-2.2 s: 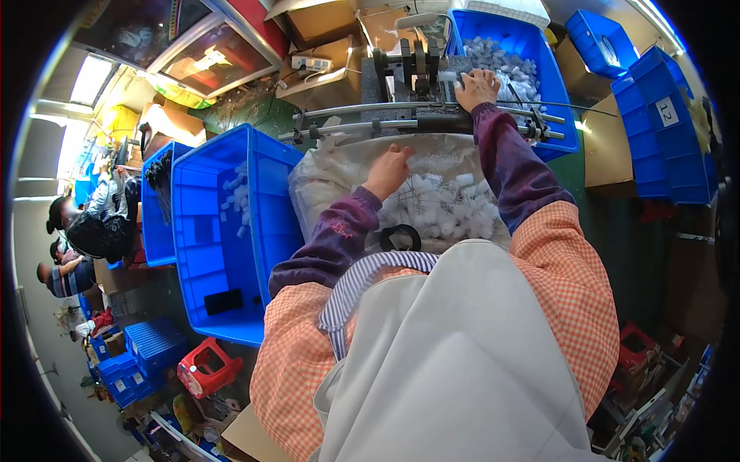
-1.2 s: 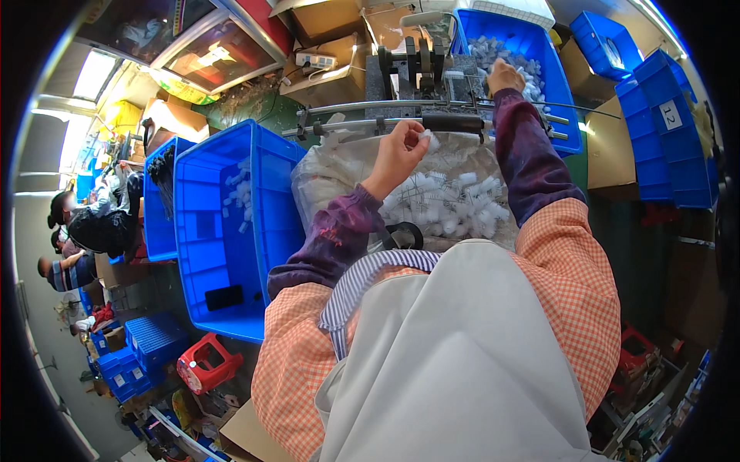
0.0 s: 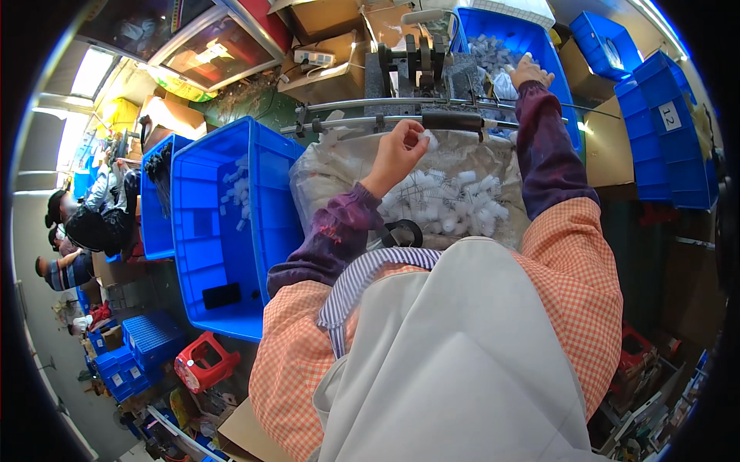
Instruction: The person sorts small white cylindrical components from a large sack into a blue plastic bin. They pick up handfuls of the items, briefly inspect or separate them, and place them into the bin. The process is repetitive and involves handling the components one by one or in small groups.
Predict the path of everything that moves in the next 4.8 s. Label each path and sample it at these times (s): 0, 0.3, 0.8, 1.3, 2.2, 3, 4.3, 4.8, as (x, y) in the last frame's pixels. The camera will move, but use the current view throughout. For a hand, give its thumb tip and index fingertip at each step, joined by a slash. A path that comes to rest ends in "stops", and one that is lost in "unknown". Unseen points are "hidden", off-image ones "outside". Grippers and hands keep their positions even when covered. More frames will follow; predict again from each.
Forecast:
sliding metal machine carriage: (454, 107) (454, 107) (452, 107) (451, 107) (419, 108) (452, 108) (452, 108) (413, 108)
small white wire-stemmed brush: (430, 139) (434, 122) (451, 73) (448, 74) (434, 77) (505, 69) hidden hidden
small white wire-stemmed brush: hidden hidden hidden hidden (399, 163) (397, 156) (454, 74) (429, 78)
left hand: (427, 140)/(422, 132) (431, 130)/(424, 120) (375, 183)/(354, 178) (384, 183)/(382, 180) (392, 162)/(398, 154) (393, 155)/(403, 145) (397, 167)/(407, 161) (406, 161)/(414, 152)
right hand: (507, 66)/(517, 61) (444, 128)/(433, 117) (458, 75)/(456, 71) (454, 74)/(450, 69) (437, 79)/(441, 75) (501, 71)/(502, 66) (462, 76)/(467, 72) (434, 80)/(439, 75)

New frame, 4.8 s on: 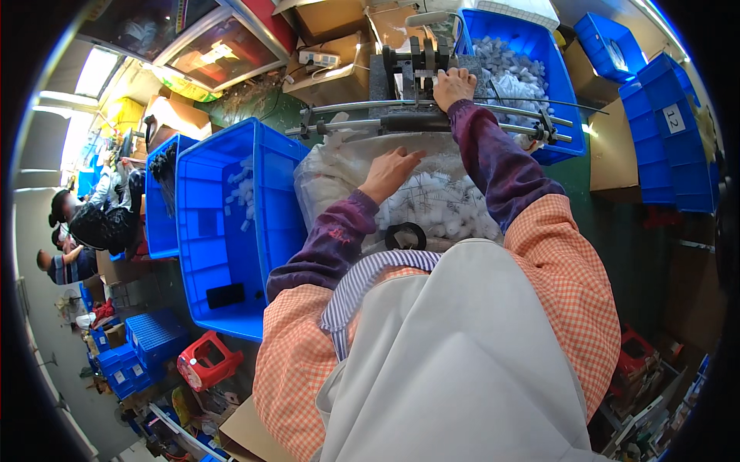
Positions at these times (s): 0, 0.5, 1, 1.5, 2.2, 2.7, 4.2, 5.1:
sliding metal machine carriage: (416, 110) (456, 110) (457, 105) (456, 110) (441, 110) (446, 110) (455, 110) (424, 111)
small white wire-stemmed brush: (432, 80) (470, 76) hidden hidden hidden hidden hidden hidden
small white wire-stemmed brush: hidden (417, 151) (442, 122) (455, 76) (442, 74) (448, 76) hidden hidden
small white wire-stemmed brush: hidden hidden hidden hidden (406, 180) (399, 157) (450, 75) (432, 76)
left hand: (409, 164)/(417, 154) (417, 155)/(420, 145) (435, 147)/(429, 126) (401, 192)/(397, 188) (401, 177)/(395, 176) (388, 162)/(382, 163) (431, 159)/(430, 157) (428, 162)/(427, 159)
right hand: (437, 82)/(442, 77) (478, 76)/(480, 73) (449, 120)/(441, 112) (457, 75)/(457, 71) (450, 83)/(457, 78) (461, 80)/(463, 77) (458, 77)/(455, 73) (441, 81)/(446, 77)

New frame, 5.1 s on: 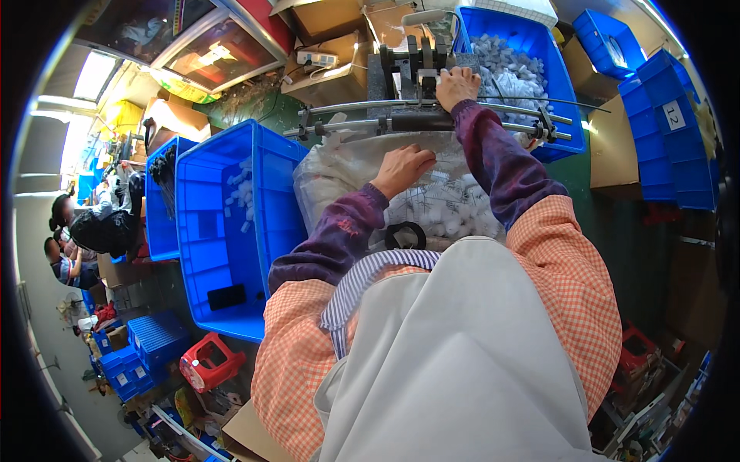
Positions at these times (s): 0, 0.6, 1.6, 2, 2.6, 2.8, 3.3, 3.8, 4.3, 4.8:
sliding metal machine carriage: (423, 111) (456, 109) stops
small white wire-stemmed brush: (431, 75) (522, 61) hidden hidden hidden hidden hidden hidden hidden hidden
small white wire-stemmed brush: (436, 162) (453, 144) (452, 74) stops
left hand: (428, 161)/(427, 158) (445, 148)/(452, 137) (437, 187)/(433, 178) (436, 183)/(436, 174) (411, 171)/(404, 162) (416, 172)/(410, 165) (415, 171)/(410, 166) (415, 171)/(410, 167) (416, 170)/(410, 166) (424, 169)/(414, 159)
right hand: (441, 80)/(445, 76) (519, 73)/(520, 67) (457, 76)/(457, 71) stops

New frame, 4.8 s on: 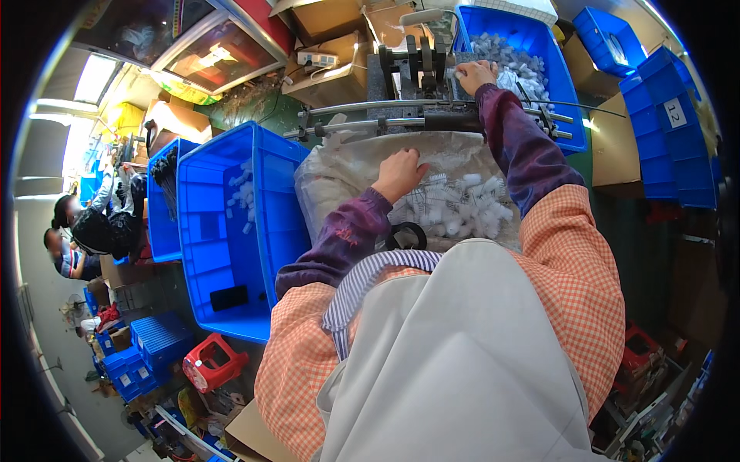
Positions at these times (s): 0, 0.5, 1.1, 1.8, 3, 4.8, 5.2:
small white wire-stemmed brush: hidden hidden (411, 149) (447, 135) (454, 73) hidden hidden
left hand: (425, 169)/(415, 159) (415, 173)/(410, 166) (414, 151)/(413, 143) (441, 139)/(436, 132) (413, 181)/(408, 171) (421, 171)/(414, 145) (407, 196)/(401, 179)
right hand: (456, 74)/(457, 70) (451, 80)/(459, 75) (469, 77)/(469, 73) (480, 106)/(475, 96) (464, 77)/(469, 73) (462, 84)/(458, 80) (459, 75)/(456, 69)

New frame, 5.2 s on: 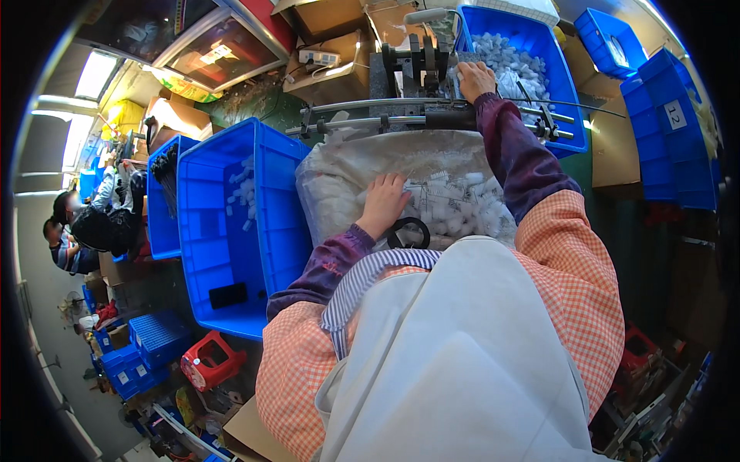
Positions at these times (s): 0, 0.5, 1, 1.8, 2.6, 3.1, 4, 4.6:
sliding metal machine carriage: (457, 107) (457, 107) (458, 108) (433, 107) (460, 100) (457, 108) (426, 107) (456, 108)
small white wire-stemmed brush: (454, 73) (456, 73) (456, 73) (439, 73) hidden hidden hidden hidden
small white wire-stemmed brush: hidden (410, 165) (406, 171) (410, 165) (444, 124) (456, 73) (434, 73) (462, 73)
left hand: (408, 194)/(403, 177) (411, 171)/(409, 166) (407, 175)/(406, 167) (408, 169)/(410, 157) (441, 133)/(439, 118) (425, 192)/(421, 188) (419, 171)/(421, 166) (408, 166)/(412, 157)
right hand: (462, 74)/(459, 69) (460, 73)/(460, 68) (462, 73)/(463, 66) (448, 80)/(452, 76) (458, 127)/(446, 117) (461, 76)/(458, 72) (441, 80)/(447, 76) (484, 75)/(482, 71)

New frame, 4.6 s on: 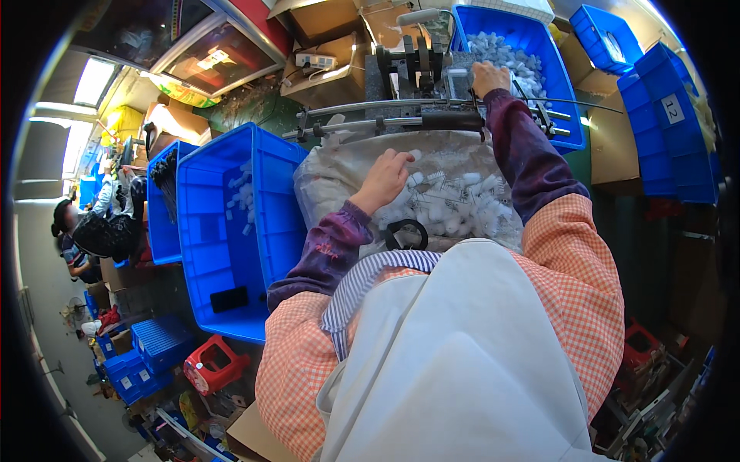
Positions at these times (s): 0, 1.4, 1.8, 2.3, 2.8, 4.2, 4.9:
sliding metal machine carriage: (453, 109) (454, 108) (455, 107) (452, 108) (428, 110) (455, 108) (454, 107)
small white wire-stemmed brush: (414, 155) (452, 73) (451, 73) (452, 74) (433, 74) hidden hidden
small white wire-stemmed brush: hidden (428, 173) (427, 173) (422, 167) (421, 158) (451, 73) (456, 73)
left hand: (406, 167)/(409, 158) (425, 169)/(430, 166) (424, 169)/(429, 166) (419, 171)/(425, 159) (413, 162)/(416, 156) (419, 190)/(418, 179) (415, 177)/(424, 165)
right hand: (481, 74)/(479, 70) (459, 74)/(456, 71) (458, 76)/(454, 70) (462, 80)/(468, 76) (444, 82)/(448, 76) (455, 74)/(455, 70) (464, 79)/(470, 76)

